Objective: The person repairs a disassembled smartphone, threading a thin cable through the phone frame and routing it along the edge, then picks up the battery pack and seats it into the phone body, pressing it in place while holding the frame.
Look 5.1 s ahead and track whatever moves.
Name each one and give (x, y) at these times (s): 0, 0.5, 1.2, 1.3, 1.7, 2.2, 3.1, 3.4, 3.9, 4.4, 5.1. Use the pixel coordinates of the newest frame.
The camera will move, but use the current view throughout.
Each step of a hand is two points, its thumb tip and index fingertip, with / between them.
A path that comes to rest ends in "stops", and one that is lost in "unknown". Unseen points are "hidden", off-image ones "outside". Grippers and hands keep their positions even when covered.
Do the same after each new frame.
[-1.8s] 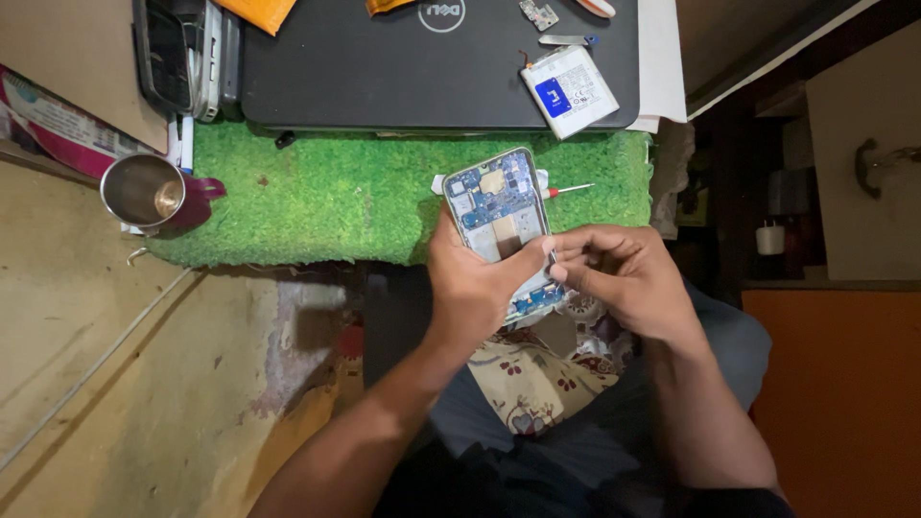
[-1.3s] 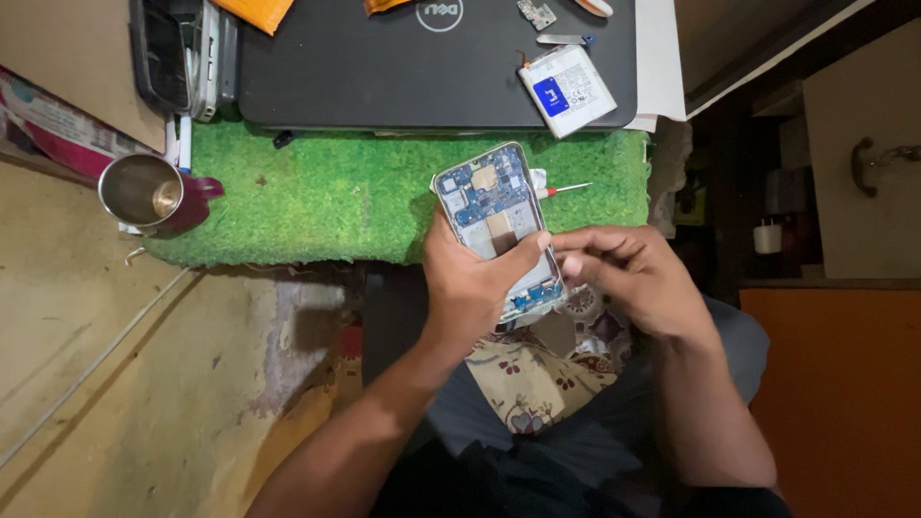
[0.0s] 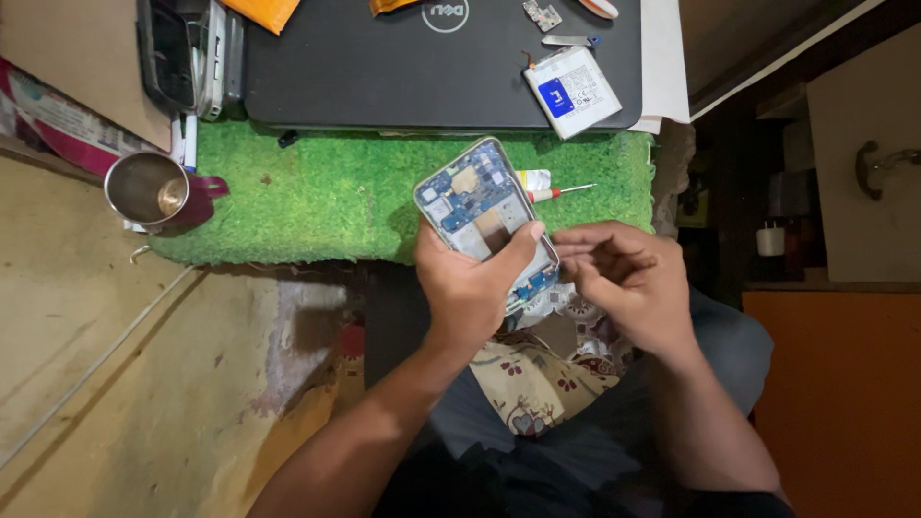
opened smartphone frame: (489, 227) (491, 236) (495, 236) (495, 237) (494, 236) (478, 225) (467, 219) (474, 220) (487, 225) (471, 214) (531, 246)
left hand: (532, 227)/(496, 191) (534, 233)/(498, 199) (538, 235)/(500, 200) (538, 232)/(500, 200) (538, 232)/(499, 196) (519, 222)/(475, 188) (512, 214)/(492, 199) (521, 216)/(495, 195) (530, 224)/(498, 192) (513, 212)/(483, 185) (565, 263)/(508, 199)
right hand: (570, 265)/(564, 236) (552, 258)/(566, 256) (554, 260)/(560, 243) (555, 260)/(561, 244) (553, 259)/(557, 241) (552, 265)/(554, 248) (551, 265)/(552, 249) (563, 258)/(560, 237) (561, 261)/(555, 237) (552, 270)/(537, 239) (575, 245)/(568, 234)

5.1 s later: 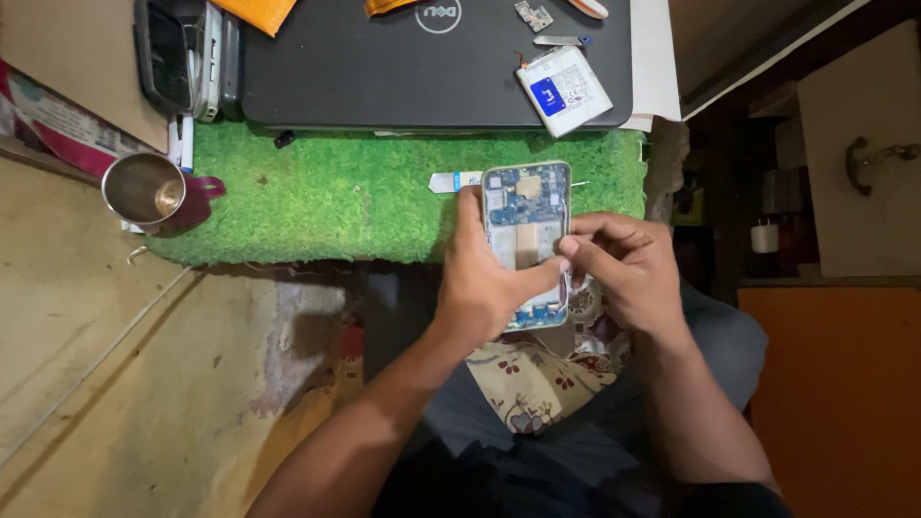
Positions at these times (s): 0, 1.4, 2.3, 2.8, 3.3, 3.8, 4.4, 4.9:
opened smartphone frame: (527, 245) (544, 234) (500, 202) (500, 202) (508, 203) (506, 208) (510, 205) (499, 202)
left hand: (560, 260)/(504, 198) (567, 285)/(508, 198) (545, 248)/(497, 175) (546, 242)/(494, 177) (549, 244)/(499, 179) (551, 241)/(500, 179) (551, 243)/(505, 181) (547, 235)/(496, 179)
right hand: (571, 243)/(563, 232) (581, 235)/(583, 235) (566, 261)/(556, 246) (566, 256)/(558, 245) (564, 258)/(560, 250) (563, 261)/(555, 253) (567, 260)/(558, 252) (566, 252)/(556, 240)

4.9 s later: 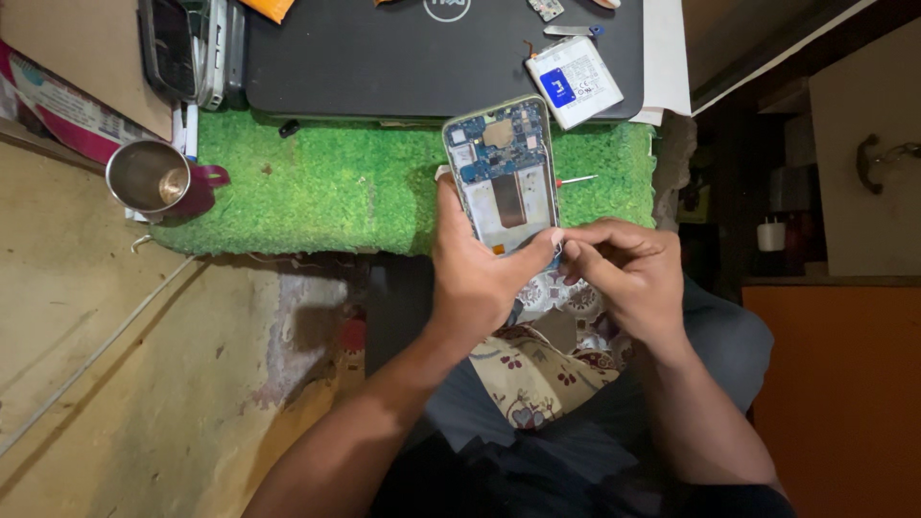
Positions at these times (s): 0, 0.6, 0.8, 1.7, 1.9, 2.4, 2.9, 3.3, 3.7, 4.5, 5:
opened smartphone frame: (505, 196) (500, 198) (497, 198) (492, 197) (492, 198) (492, 199) (493, 200) (488, 188) (474, 174) (475, 160) (501, 164)
white battery with blue label: (574, 81) (574, 81) (574, 81) (574, 81) (574, 81) (574, 81) (574, 81) (574, 81) (574, 81) (588, 84) (543, 192)
left hand: (553, 230)/(502, 172) (551, 226)/(492, 172) (551, 226)/(490, 173) (549, 224)/(487, 170) (548, 225)/(488, 171) (549, 225)/(487, 172) (546, 228)/(488, 177) (542, 216)/(489, 166) (465, 169)/(474, 144) (421, 156)/(478, 129) (457, 164)/(504, 151)
right hand: (572, 247)/(561, 235) (568, 237)/(562, 231) (566, 237)/(561, 232) (563, 237)/(559, 227) (564, 237)/(559, 229) (567, 237)/(559, 230) (564, 237)/(558, 230) (557, 235)/(552, 226) (566, 226)/(561, 210) (570, 114)/(626, 73) (570, 189)/(572, 176)

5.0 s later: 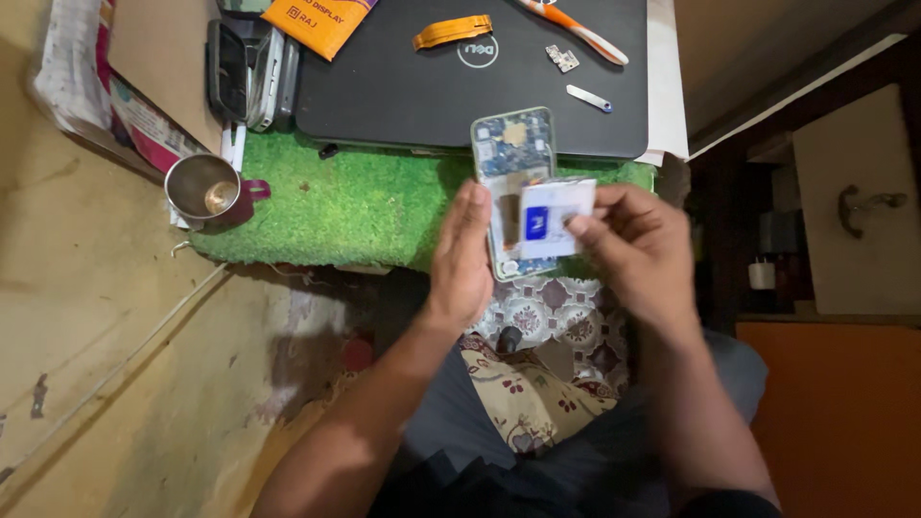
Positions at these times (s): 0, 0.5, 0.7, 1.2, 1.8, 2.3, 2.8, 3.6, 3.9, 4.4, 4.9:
opened smartphone frame: (515, 193) (547, 216) (550, 224) (549, 228) (555, 232) (555, 241) (585, 270) (596, 277) stops
white battery with blue label: (555, 219) (552, 238) (553, 244) (553, 246) (560, 250) (562, 257) (586, 285) hidden hidden hidden hidden
left hand: (476, 190)/(518, 181) (521, 224)/(547, 203) (537, 233)/(555, 204) (536, 232)/(553, 211) (518, 223)/(556, 230) (534, 234)/(557, 229) (568, 264)/(558, 261) (576, 281)/(562, 273) (580, 281)/(566, 273) (584, 290)/(569, 297) (580, 292)/(569, 279)
right hand: (578, 219)/(579, 207) (569, 242)/(590, 214) (571, 247)/(599, 215) (565, 276)/(579, 226) (569, 275)/(586, 230) (572, 287)/(595, 239) (587, 268)/(599, 236) (590, 276)/(595, 250) (590, 282)/(595, 254) (593, 285)/(602, 255) (598, 281)/(603, 258)

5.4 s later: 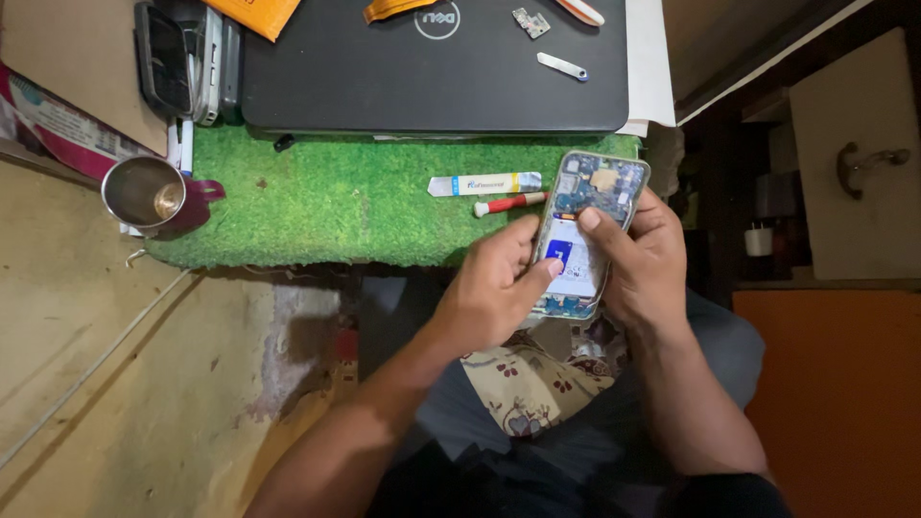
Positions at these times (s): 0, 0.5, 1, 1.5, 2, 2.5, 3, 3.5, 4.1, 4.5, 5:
opened smartphone frame: (584, 235) (554, 212) (534, 194) (375, 126) (378, 129) (382, 128) (487, 179) (529, 213) (532, 214) (567, 194) (549, 220)
white battery with blue label: (573, 259) (550, 234) (538, 216) (390, 151) (393, 152) (397, 150) (490, 190) (529, 222) (532, 223) (569, 202) (537, 209)
left hand: (556, 264)/(572, 240) (534, 239)/(546, 206) (524, 224)/(533, 195) (392, 164)/(367, 119) (395, 154)/(375, 112) (397, 155)/(381, 114) (482, 197)/(490, 149) (522, 233)/(522, 170) (517, 238)/(521, 169) (493, 213)/(456, 131) (572, 278)/(572, 246)
right hand: (589, 215)/(588, 194) (571, 235)/(581, 228) (563, 253)/(559, 219) (620, 215)/(621, 189) (598, 314)/(570, 306) (575, 317)/(548, 300) (549, 325)/(544, 323) (563, 325)/(574, 238) (554, 308)/(551, 252) (610, 280)/(599, 231) (602, 271)/(585, 230)

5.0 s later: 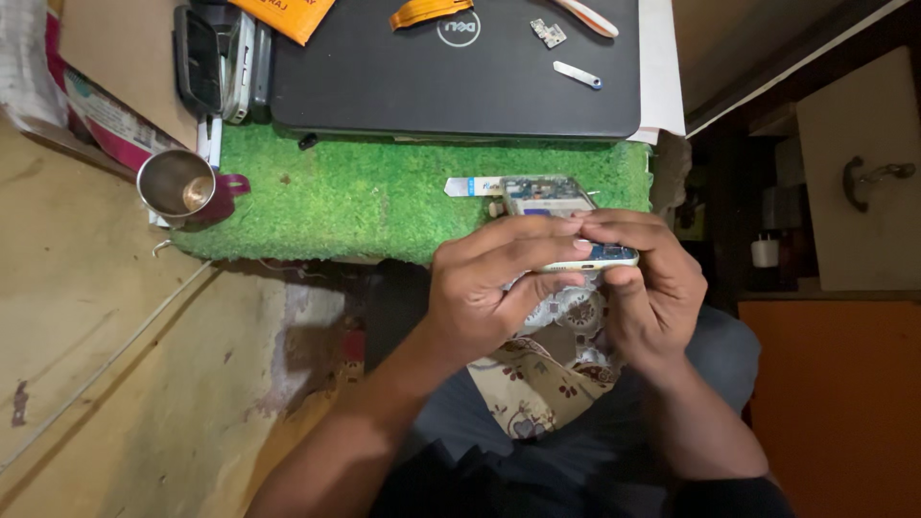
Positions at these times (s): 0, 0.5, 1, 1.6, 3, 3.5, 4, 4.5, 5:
opened smartphone frame: (561, 220) (555, 230) (557, 241) (520, 214) (463, 178) (501, 197) (494, 198) stops
white battery with blue label: (550, 210) (547, 217) (550, 232) (532, 205) hidden (511, 186) stops
left hand: (582, 277)/(583, 245) (562, 266)/(581, 254) (575, 286)/(567, 248) (538, 238)/(544, 240) (478, 194)/(473, 182) (503, 218)/(523, 217) (509, 226)/(518, 217) (507, 225)/(507, 211) (508, 224)/(511, 211)
right hand: (612, 271)/(595, 231) (606, 271)/(587, 237) (607, 283)/(590, 247) (599, 255)/(604, 187) (610, 17)/(600, 8) unknown

